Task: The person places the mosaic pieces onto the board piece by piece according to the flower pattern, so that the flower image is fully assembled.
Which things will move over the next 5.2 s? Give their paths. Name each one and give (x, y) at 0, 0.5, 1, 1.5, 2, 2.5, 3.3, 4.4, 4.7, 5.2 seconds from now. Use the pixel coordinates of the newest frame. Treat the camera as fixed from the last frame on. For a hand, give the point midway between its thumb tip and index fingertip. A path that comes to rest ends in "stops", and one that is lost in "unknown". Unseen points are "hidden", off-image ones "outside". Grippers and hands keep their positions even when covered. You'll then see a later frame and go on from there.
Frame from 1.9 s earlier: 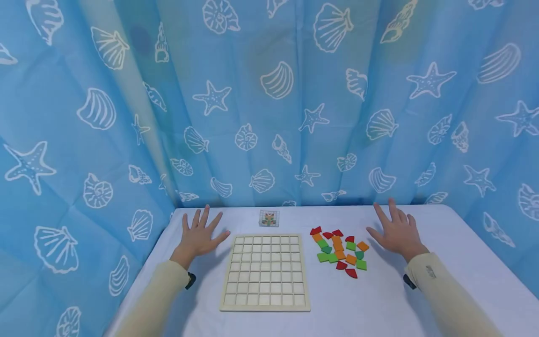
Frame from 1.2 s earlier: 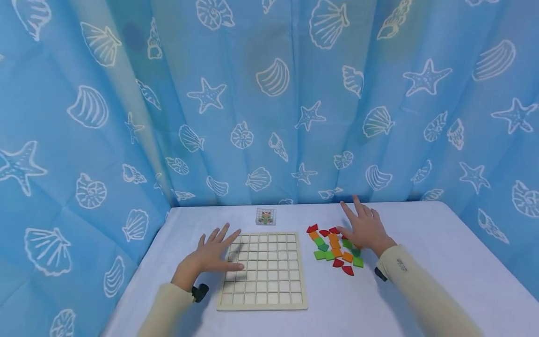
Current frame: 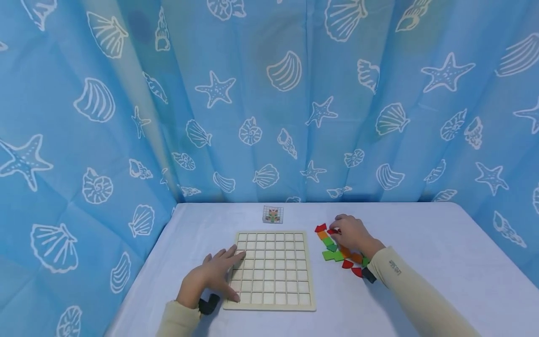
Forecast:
red quarter-circle mosaic piece: (333, 231) (333, 228) (309, 226) (303, 224) (295, 230) (291, 235) (283, 232) (283, 235) (279, 244) (280, 244)
right hand: (332, 232) (331, 229) (310, 221) (302, 218) (297, 224) (292, 230) (283, 231) (281, 234) (281, 236) (283, 239)

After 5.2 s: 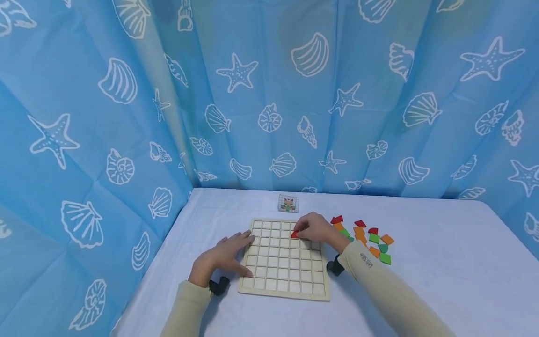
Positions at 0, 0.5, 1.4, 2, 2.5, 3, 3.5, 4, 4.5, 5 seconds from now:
red triangular mosaic piece: (339, 218) (339, 218) (339, 218) (339, 218) (339, 218) (339, 218) (342, 219) (343, 218) (336, 209) (319, 217)
right hand: (298, 230) (300, 230) (301, 229) (332, 208) (339, 212) (339, 216) (341, 217) (341, 217) (332, 208) (317, 216)

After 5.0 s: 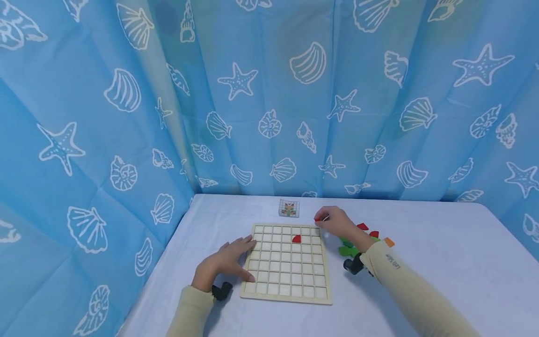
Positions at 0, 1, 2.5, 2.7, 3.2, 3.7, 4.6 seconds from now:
red triangular mosaic piece: (319, 220) (291, 233) (286, 234) stops
right hand: (317, 220) (292, 232) (287, 235) (287, 235) (287, 235) (286, 229) (330, 213)

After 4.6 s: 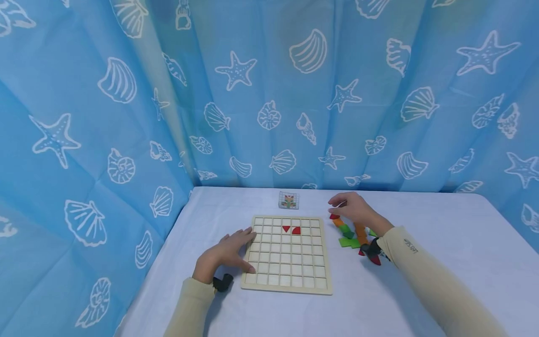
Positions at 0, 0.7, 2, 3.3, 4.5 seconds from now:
red quarter-circle mosaic piece: (334, 216) (334, 216) (334, 216) (323, 207) (299, 212)
right hand: (330, 206) (350, 208) (336, 213) (321, 207) (299, 211)

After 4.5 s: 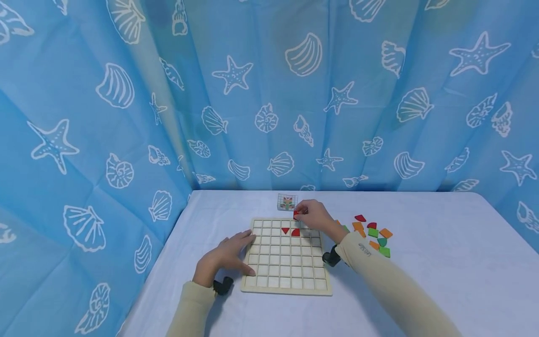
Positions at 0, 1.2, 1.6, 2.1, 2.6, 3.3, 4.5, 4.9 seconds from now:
red quarter-circle mosaic piece: (297, 213) (277, 227) (275, 229) stops
right hand: (298, 212) (279, 223) (278, 225) (278, 228) (278, 229) (277, 225) (323, 220) (340, 213)

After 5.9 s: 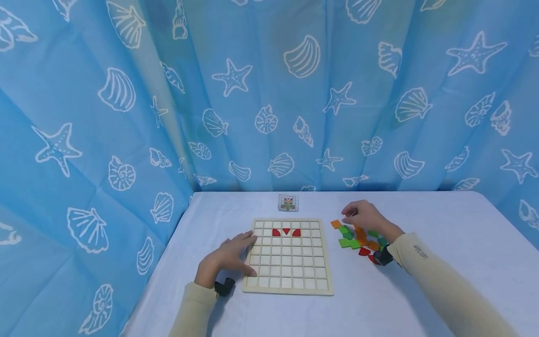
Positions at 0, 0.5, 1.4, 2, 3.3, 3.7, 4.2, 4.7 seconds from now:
orange square mosaic piece: (336, 224) (336, 224) (333, 221) (334, 218) (329, 205) (323, 205) (309, 207) (292, 214)
right hand: (343, 215) (334, 219) (330, 219) (333, 216) (329, 206) (322, 201) (309, 205) (293, 211)

